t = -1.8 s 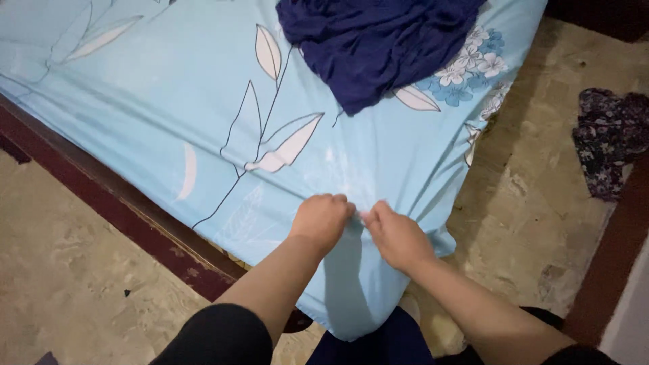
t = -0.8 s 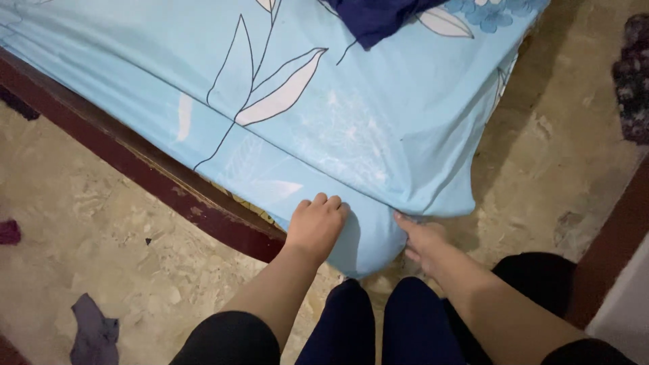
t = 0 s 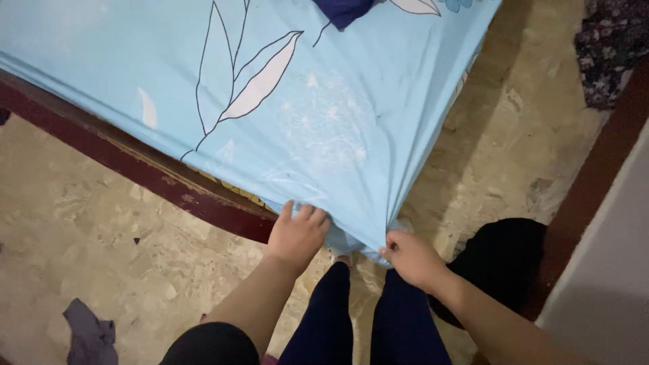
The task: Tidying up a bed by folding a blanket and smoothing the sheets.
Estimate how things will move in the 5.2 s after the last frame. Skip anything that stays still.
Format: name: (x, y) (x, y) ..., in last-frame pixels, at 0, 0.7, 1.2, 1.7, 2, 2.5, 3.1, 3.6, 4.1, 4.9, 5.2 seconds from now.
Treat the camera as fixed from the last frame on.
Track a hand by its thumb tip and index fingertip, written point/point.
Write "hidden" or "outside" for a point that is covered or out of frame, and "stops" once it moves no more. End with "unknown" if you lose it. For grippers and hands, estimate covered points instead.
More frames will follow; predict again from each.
light blue floral bed sheet: (279, 91) (288, 98) (282, 86) (270, 84) (270, 87) (274, 90) (265, 102) (268, 98) (313, 96) (342, 99) (348, 96)
left hand: (311, 244)/(324, 221) (301, 221)/(308, 203) (318, 227)/(318, 218) (323, 225)/(317, 213) (316, 221)/(316, 223) (328, 231)/(321, 227) (333, 231)/(325, 216) (322, 221)/(319, 219) (294, 186)/(289, 189) (320, 203)/(309, 203) (322, 190)/(313, 186)
right hand: (380, 249)/(390, 251) (377, 233)/(383, 229) (339, 248)/(337, 218) (341, 229)/(343, 228) (341, 227)/(342, 225) (334, 240)/(327, 218) (342, 244)/(340, 217) (341, 251)/(335, 222) (315, 213)/(314, 198) (323, 216)/(331, 231) (324, 202)/(327, 213)

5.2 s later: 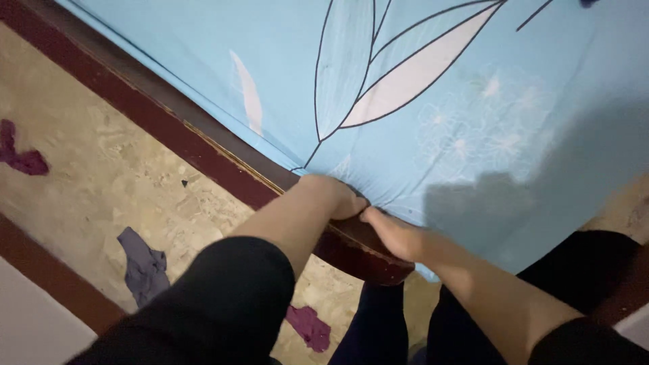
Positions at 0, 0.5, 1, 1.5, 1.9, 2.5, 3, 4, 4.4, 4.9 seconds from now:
light blue floral bed sheet: (406, 101) (433, 96) (409, 71) (336, 139) (364, 201) (333, 202) (326, 190) hidden hidden hidden
left hand: (363, 203)/(350, 194) (354, 204)/(347, 202) (373, 237)/(366, 229) (359, 264)/(352, 264) (333, 237)/(321, 231) (340, 229)/(336, 228) (346, 241)/(345, 244) outside unknown
right hand: (364, 217)/(362, 226) (367, 224)/(364, 227) (393, 267)/(387, 238) (391, 266)/(390, 260) (376, 258)/(383, 246) (359, 227)/(360, 231) (361, 239)/(369, 245) outside unknown

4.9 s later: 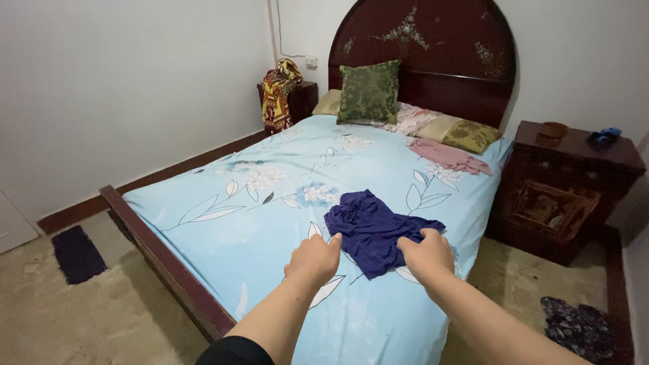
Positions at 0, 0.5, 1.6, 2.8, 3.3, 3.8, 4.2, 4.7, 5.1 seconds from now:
left hand: (338, 237)/(321, 250) (331, 248)/(318, 263) (278, 317)/(272, 333) (117, 236)/(121, 248) (66, 202)/(76, 214) outside/(7, 172) outside outside outside
right hand: (402, 242)/(426, 231) (397, 253)/(418, 241) (347, 304)/(359, 287) (194, 216)/(211, 201) (131, 208)/(144, 191) (67, 146)/(83, 135) (16, 97)/(35, 87) outside (9, 20)/(29, 18)

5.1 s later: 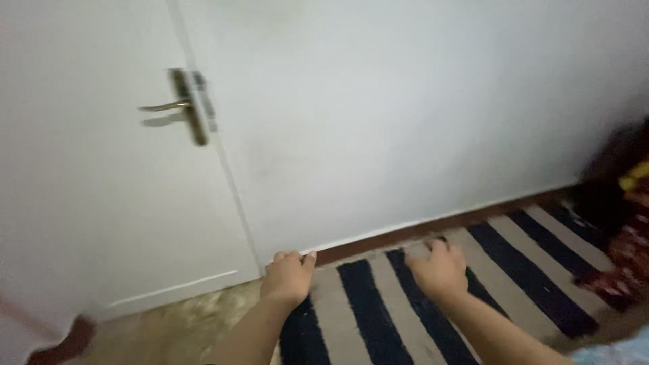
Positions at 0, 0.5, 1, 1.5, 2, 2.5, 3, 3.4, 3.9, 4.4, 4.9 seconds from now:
light blue floral bed sheet: (624, 357) (624, 357) (624, 357) (624, 357) (624, 357) (624, 357) (624, 357) (624, 357) (624, 357) (591, 320) (609, 292)
left hand: (312, 255)/(299, 263) (352, 144)/(344, 154) (398, 121)/(409, 108) (471, 113)/(473, 106) (523, 111)/(524, 110) (544, 121)/(545, 122) (564, 150)/(564, 155) (578, 195)/(579, 199) (560, 264)/(559, 261) (548, 268)/(543, 268) (552, 241)/(547, 251)
right hand: (410, 259)/(433, 244) (415, 187)/(441, 189) (439, 182)/(472, 177) (504, 176)/(529, 184) (541, 186)/(555, 204) (524, 192)/(531, 210) (507, 229)/(504, 251) (503, 278)/(484, 288) (500, 304)/(468, 298) (480, 325)/(472, 316) (506, 283)/(508, 297)

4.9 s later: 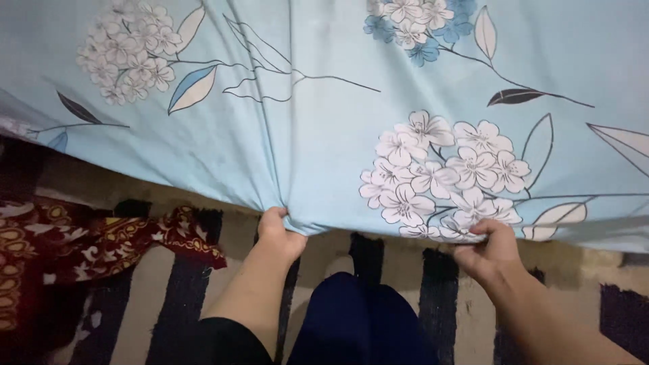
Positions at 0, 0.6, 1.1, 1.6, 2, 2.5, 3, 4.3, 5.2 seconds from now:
light blue floral bed sheet: (335, 112) (333, 87) outside outside outside outside outside outside outside
left hand: (285, 209)/(292, 203) (249, 232)/(254, 251) (217, 188)/(220, 219) outside/(48, 222) outside outside outside outside outside
right hand: (472, 228)/(461, 210) (491, 255)/(488, 265) (514, 199)/(505, 211) (422, 85)/(409, 108) (204, 34)/(218, 62) (17, 27)/(53, 57) outside (111, 89)/(127, 115) (73, 91)/(71, 98)

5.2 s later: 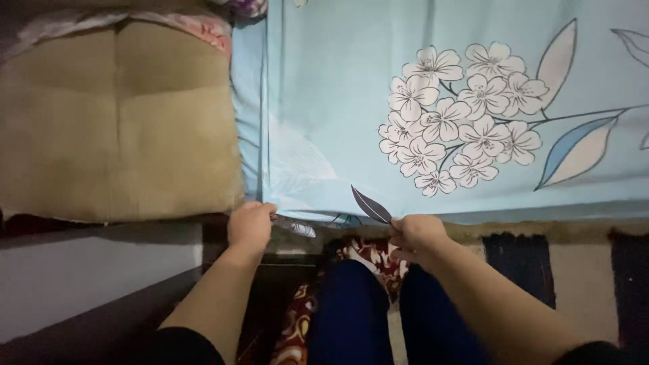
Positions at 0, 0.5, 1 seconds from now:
light blue floral bed sheet: (446, 112) (480, 86) outside
left hand: (273, 205)/(272, 215) (311, 221)/(290, 230) (276, 242)/(252, 251)
right hand: (394, 220)/(393, 228) (393, 237)/(393, 247) (420, 193)/(410, 200)

